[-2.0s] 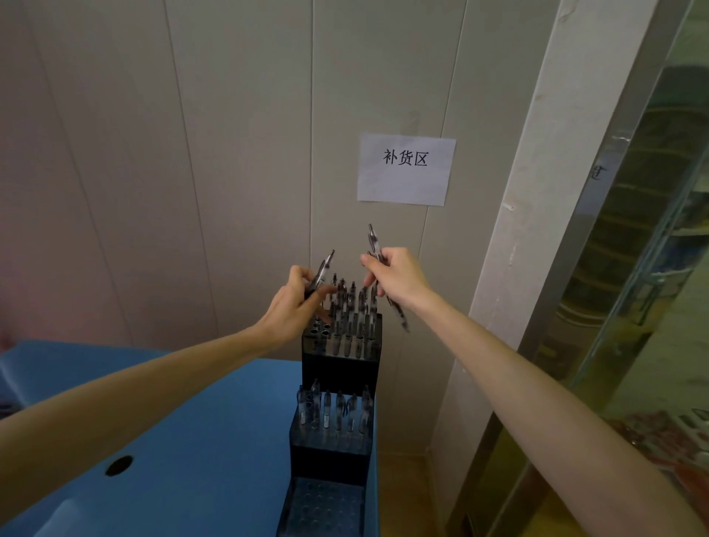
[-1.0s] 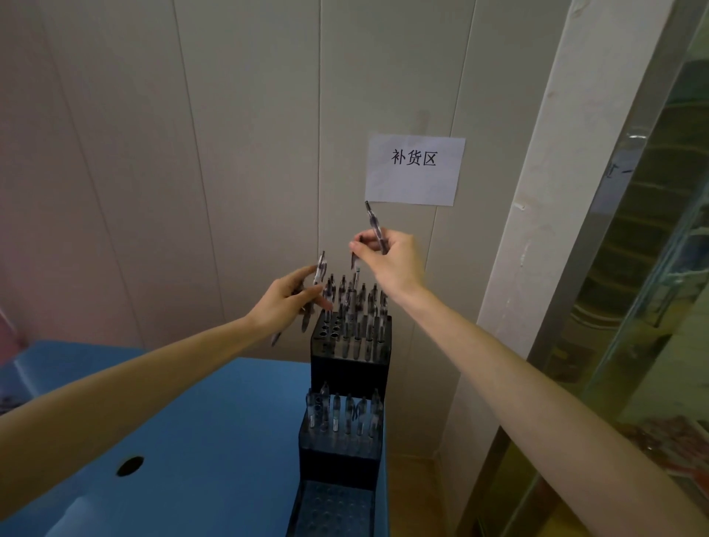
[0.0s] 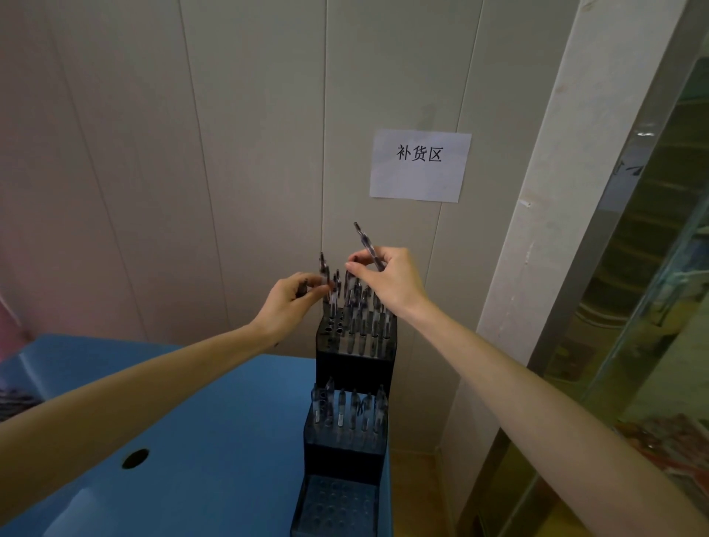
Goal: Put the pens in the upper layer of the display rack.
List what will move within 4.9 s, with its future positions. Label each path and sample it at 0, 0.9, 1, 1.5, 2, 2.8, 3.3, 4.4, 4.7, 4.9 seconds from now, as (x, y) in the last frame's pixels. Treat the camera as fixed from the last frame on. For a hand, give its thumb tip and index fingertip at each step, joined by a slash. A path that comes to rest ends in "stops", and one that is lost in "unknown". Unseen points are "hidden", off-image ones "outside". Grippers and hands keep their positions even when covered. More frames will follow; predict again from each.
black and clear gel pen: (327, 288) (330, 310) (330, 310) (330, 312) hidden hidden hidden hidden hidden hidden
black and clear gel pen: (297, 297) (306, 307) (305, 308) (291, 292) (311, 271) (329, 284) (331, 293) (332, 299) hidden hidden
black and clear gel pen: (370, 248) (359, 259) (352, 270) (366, 248) (359, 247) (348, 278) stops
left hand: (325, 287)/(330, 282) (331, 311)/(326, 318) (331, 311)/(328, 315) (301, 268)/(305, 258) (331, 252)/(333, 246) (333, 272)/(335, 263) (335, 283)/(339, 273) (328, 274)/(333, 274) (342, 272)/(340, 267) (351, 293)/(351, 285)
right hand: (347, 263)/(349, 261) (341, 278)/(343, 274) (339, 288)/(341, 281) (354, 248)/(356, 261) (358, 223)/(363, 227) (343, 258)/(345, 257) (345, 264)/(346, 262) (349, 260)/(350, 255) (349, 263)/(348, 258) (344, 263)/(341, 258)

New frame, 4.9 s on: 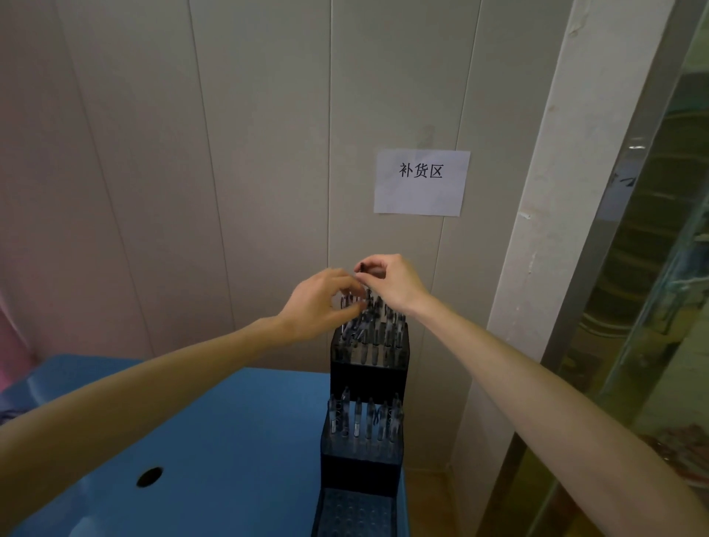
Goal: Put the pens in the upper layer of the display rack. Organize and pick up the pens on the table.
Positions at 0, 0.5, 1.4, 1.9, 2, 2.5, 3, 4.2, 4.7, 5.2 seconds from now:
black and clear gel pen: (361, 288) (369, 291) (363, 298) (361, 303) (361, 306) (361, 306) (361, 306) hidden hidden hidden
left hand: (364, 304)/(364, 296) (373, 317)/(366, 310) (358, 304)/(348, 302) (365, 307)/(353, 305) (368, 307)/(357, 305) (361, 315)/(352, 311) (348, 328)/(338, 318) (293, 339)/(279, 297) outside outside
right hand: (356, 276)/(353, 271) (366, 276)/(365, 273) (361, 281)/(359, 280) (360, 278)/(357, 284) (366, 273)/(361, 271) (356, 287)/(355, 289) (371, 280)/(367, 286) (346, 277)/(364, 258) (96, 370)/(146, 326) (8, 434)/(65, 389)

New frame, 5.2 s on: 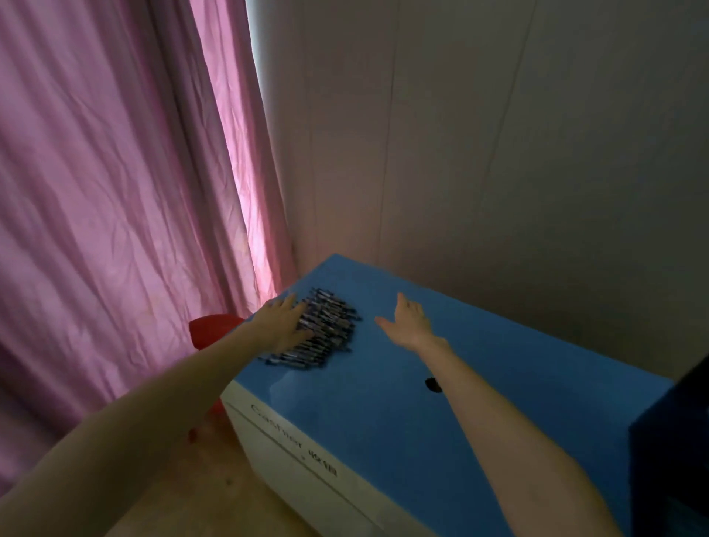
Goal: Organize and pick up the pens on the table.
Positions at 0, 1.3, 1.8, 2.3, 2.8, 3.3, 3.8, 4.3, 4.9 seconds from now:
small bunch of gel pens: hidden (324, 288) (324, 288) (322, 289) (329, 289) (340, 288) stops
small bunch of gel pens: hidden (331, 296) (332, 290) (343, 288) (353, 289) (374, 292) (369, 292) (367, 305) (370, 304)
left hand: (312, 331)/(306, 297) (316, 293)/(321, 290) (325, 287)/(330, 282) (319, 298)/(332, 291) (328, 302)/(341, 295) (334, 290)/(345, 290) (330, 292)/(346, 281) (331, 295)/(343, 279) (343, 287)/(331, 282)
right hand: (377, 316)/(402, 293) (338, 300)/(339, 299) (332, 296)/(341, 297) (344, 296)/(351, 295) (352, 298)/(360, 295) (375, 305)/(379, 304) (366, 291)/(375, 304) (364, 288)/(372, 288) (372, 298)/(379, 303)

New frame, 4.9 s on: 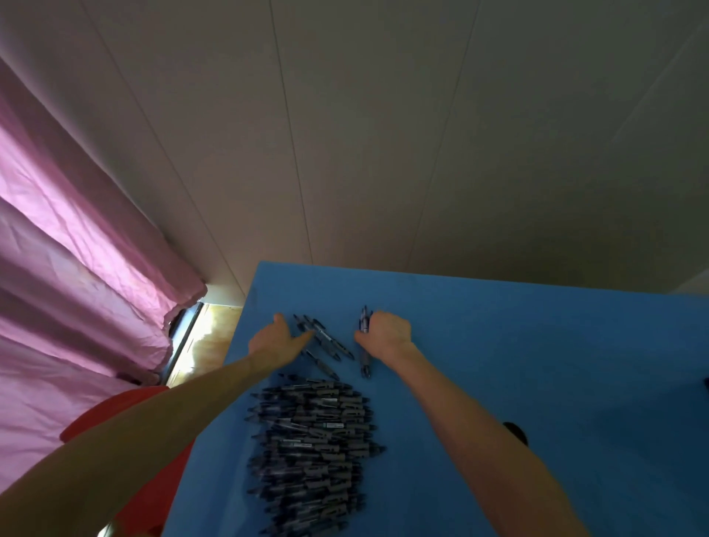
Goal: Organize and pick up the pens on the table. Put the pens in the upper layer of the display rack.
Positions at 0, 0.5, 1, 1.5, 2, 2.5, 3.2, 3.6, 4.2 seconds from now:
small bunch of gel pens: (322, 342) (362, 330) (376, 318) (402, 318) (562, 326) outside outside outside outside
small bunch of gel pens: (364, 341) (402, 341) (427, 337) (476, 346) (637, 373) outside hidden hidden outside
left hand: (312, 331)/(285, 324) (369, 328)/(345, 299) (365, 325)/(353, 322) (400, 305)/(391, 309) (540, 286)/(550, 307) outside outside outside outside
right hand: (363, 330)/(375, 334) (399, 329)/(411, 337) (425, 322)/(431, 335) (474, 326)/(476, 343) (636, 346)/(636, 368) outside unknown

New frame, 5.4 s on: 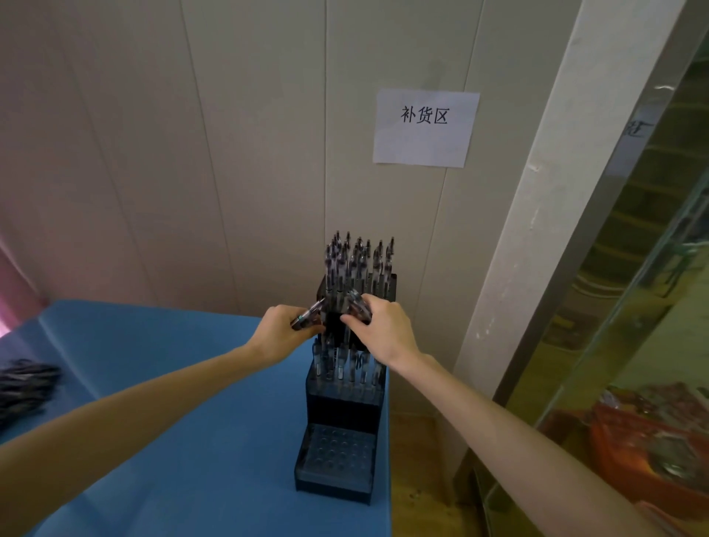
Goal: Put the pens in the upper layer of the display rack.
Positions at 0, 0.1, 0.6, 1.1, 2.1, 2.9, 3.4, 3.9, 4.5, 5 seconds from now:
small bunch of gel pens: (310, 316) (310, 319) (316, 337) (301, 321) (272, 305) (289, 301) (304, 289) (302, 313) (309, 330) (314, 300)
small bunch of gel pens: (358, 308) (359, 311) (354, 323) (380, 289) (321, 298) (368, 305) (378, 293) (363, 311) (355, 314) (379, 287)
left hand: (320, 327)/(300, 339) (319, 333)/(299, 343) (316, 346)/(302, 355) (312, 325)/(300, 341) (289, 297)/(300, 301) (300, 281)/(313, 284) (313, 288)/(323, 292) (310, 313)/(318, 315) (314, 335)/(295, 347) (319, 304)/(310, 309)
right hand: (342, 313)/(353, 315) (343, 318)/(354, 317) (342, 327)/(361, 340) (368, 285)/(365, 306) (312, 312)/(333, 319) (365, 274)/(364, 308) (366, 281)/(381, 297) (354, 311)/(374, 329) (349, 325)/(364, 329) (367, 284)/(376, 300)

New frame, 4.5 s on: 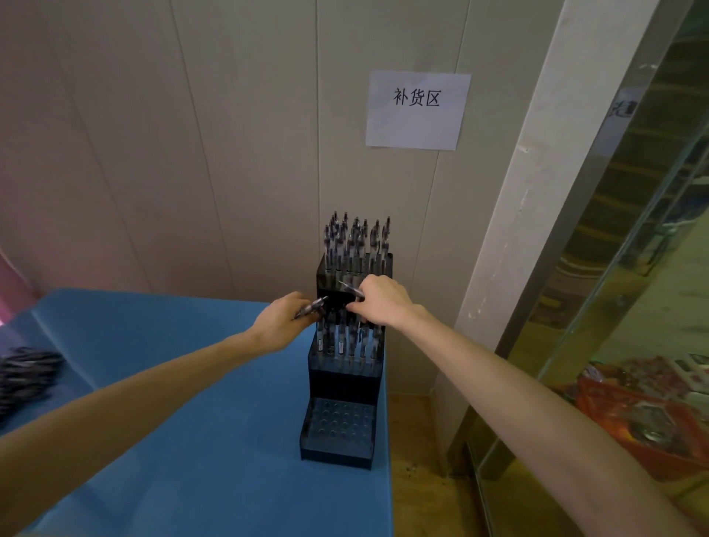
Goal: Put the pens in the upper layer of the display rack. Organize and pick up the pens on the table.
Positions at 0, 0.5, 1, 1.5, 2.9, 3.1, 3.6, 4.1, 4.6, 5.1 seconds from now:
small bunch of gel pens: (310, 308) (314, 278) (329, 302) (330, 383) (335, 417) (336, 417) (336, 417) hidden hidden hidden
small bunch of gel pens: (353, 291) (376, 264) (382, 303) (366, 382) (359, 411) (356, 419) (356, 419) hidden hidden hidden
left hand: (315, 312)/(297, 324) (319, 282)/(310, 287) (326, 314)/(326, 312) (329, 380)/(326, 365) (331, 413)/(331, 404) (313, 410)/(311, 401) (164, 395)/(154, 374) outside outside outside
right hand: (348, 302)/(363, 306) (365, 262)/(373, 277) (378, 295)/(374, 300) (368, 368)/(372, 353) (349, 413)/(352, 400) (356, 407)/(362, 387) (222, 406)/(230, 368) (68, 400)/(89, 355) (12, 353)/(34, 334) (26, 350)/(44, 351)

